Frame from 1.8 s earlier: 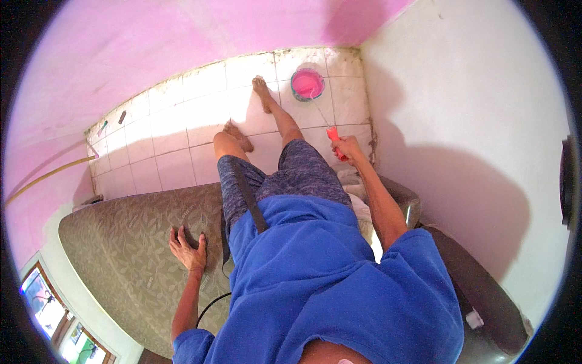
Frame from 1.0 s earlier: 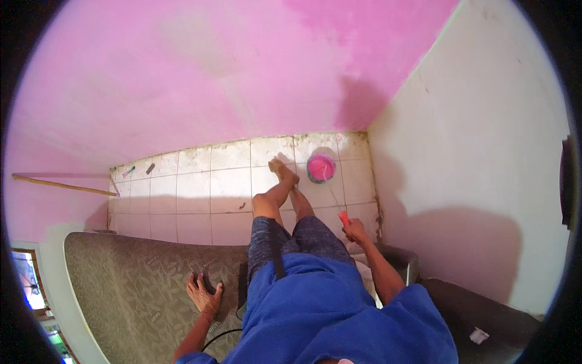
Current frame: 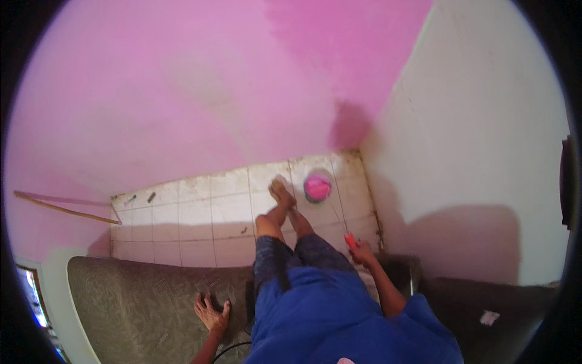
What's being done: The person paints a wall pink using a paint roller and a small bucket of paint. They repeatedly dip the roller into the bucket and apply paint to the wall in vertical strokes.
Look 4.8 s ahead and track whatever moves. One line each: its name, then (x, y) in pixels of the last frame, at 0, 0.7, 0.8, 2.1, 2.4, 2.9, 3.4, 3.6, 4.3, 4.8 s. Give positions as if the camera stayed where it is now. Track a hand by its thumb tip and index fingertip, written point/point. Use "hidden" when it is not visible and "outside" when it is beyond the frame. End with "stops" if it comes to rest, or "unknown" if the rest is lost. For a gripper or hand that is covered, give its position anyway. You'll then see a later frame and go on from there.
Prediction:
paint roller with red handle: (350, 239) (377, 180) (377, 179) (344, 177) (332, 180) (324, 181) (330, 177) (338, 176) (377, 171) (367, 176)
left hand: (228, 304)/(208, 295) (226, 306)/(207, 297) (226, 306)/(207, 297) (226, 306)/(207, 296) (226, 308)/(206, 297) (226, 311)/(205, 302) (225, 309)/(205, 300) (225, 306)/(206, 296) (238, 278)/(226, 270) (353, 156)/(359, 159)
right hand: (349, 248)/(350, 251) (381, 205)/(379, 202) (382, 203)/(379, 201) (346, 190)/(346, 192) (333, 190)/(333, 193) (324, 190)/(325, 193) (331, 188)/(332, 191) (338, 190)/(339, 193) (383, 198)/(379, 191) (372, 197)/(370, 195)

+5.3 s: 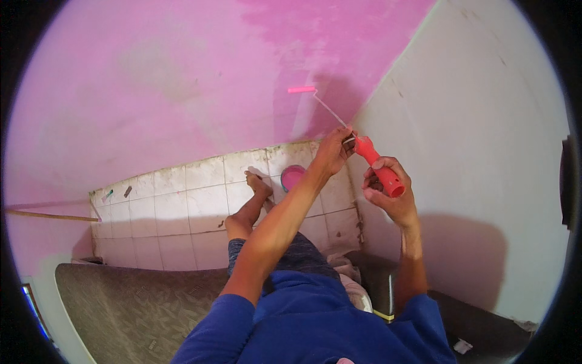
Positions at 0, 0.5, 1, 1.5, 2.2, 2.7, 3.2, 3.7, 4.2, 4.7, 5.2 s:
paint roller with red handle: (364, 146) (409, 125) (419, 114) (417, 110) (415, 106) (364, 138) (419, 119) (442, 120) (436, 117) (364, 127) (400, 123)
left hand: (348, 127)/(350, 129) (380, 97)/(384, 102) (386, 85)/(390, 92) (382, 80)/(386, 86) (380, 77)/(385, 85) (347, 124)/(350, 130) (387, 97)/(392, 102) (405, 90)/(409, 98) (398, 88)/(403, 95) (352, 116)/(356, 119) (380, 111)/(384, 115)
right hand: (371, 185)/(375, 167) (427, 159)/(436, 147) (443, 154)/(455, 137) (444, 150)/(459, 133) (447, 153)/(457, 131) (375, 156)/(378, 146) (435, 141)/(442, 131) (462, 150)/(471, 139) (453, 146)/(462, 134) (377, 145)/(379, 133) (416, 138)/(419, 131)

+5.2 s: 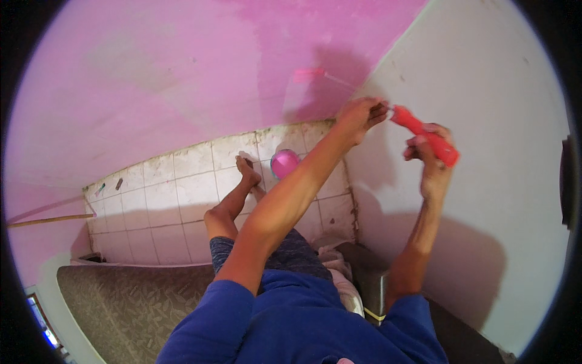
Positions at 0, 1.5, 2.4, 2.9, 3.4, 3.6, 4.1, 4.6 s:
paint roller with red handle: (400, 115) (391, 121) (341, 213) (345, 192) (330, 167) (318, 168) (309, 163) (326, 168)
left hand: (376, 97)/(381, 102) (373, 98)/(378, 103) (328, 186)/(330, 189) (201, 235)/(191, 225) (182, 296)/(172, 289) stops
right hand: (420, 138)/(424, 128) (409, 147)/(417, 134) (351, 238)/(347, 226) (352, 213)/(348, 208) (334, 181)/(331, 178) (321, 179)/(320, 178) (311, 172)/(311, 173) (331, 185)/(330, 181)

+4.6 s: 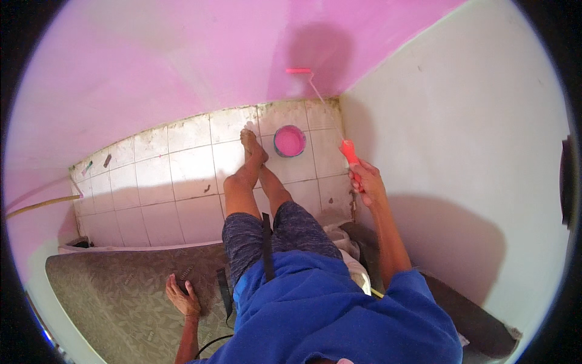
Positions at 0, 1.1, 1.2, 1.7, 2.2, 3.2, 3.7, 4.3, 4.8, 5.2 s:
paint roller with red handle: (346, 147) (317, 138) (320, 141) (340, 139) (333, 138) (357, 144) (362, 142) (389, 144) (397, 146) (385, 142)
right hand: (352, 163)/(349, 159) (320, 146)/(319, 147) (322, 148)/(322, 149) (346, 151)/(343, 149) (337, 148)/(335, 148) (357, 154)/(356, 155) (364, 155)/(361, 155) (392, 162)/(387, 160) (403, 167)/(397, 159) (390, 157)/(384, 154)

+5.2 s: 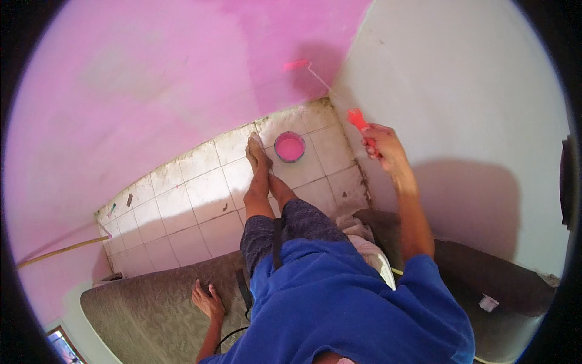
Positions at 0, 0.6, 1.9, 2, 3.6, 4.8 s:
paint roller with red handle: (356, 116) (351, 119) (344, 125) (348, 125) (319, 138) (314, 132)
right hand: (364, 129)/(360, 128) (359, 130)/(355, 126) (351, 139)/(347, 136) (359, 143)/(355, 137) (321, 146)/(322, 143) (316, 139)/(314, 138)

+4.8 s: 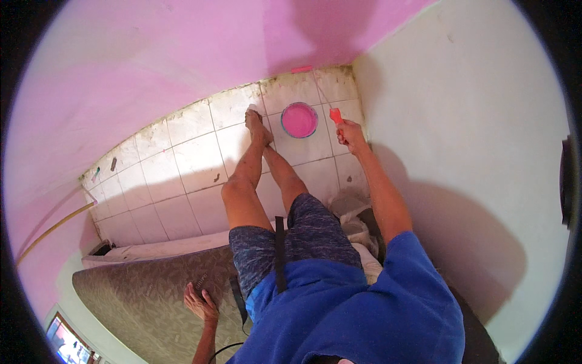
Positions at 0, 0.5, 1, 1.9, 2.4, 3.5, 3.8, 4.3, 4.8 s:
paint roller with red handle: (336, 115) (372, 147) (411, 189) (361, 205) (349, 196) (328, 171) (325, 171) (330, 180) (332, 178)
right hand: (336, 124)/(334, 122) (375, 174)/(373, 155) (409, 224)/(408, 195) (363, 229)/(362, 221) (348, 203)/(349, 213) (326, 178)/(328, 180) (325, 178)/(327, 181) (330, 184)/(333, 190) (333, 182)/(335, 183)

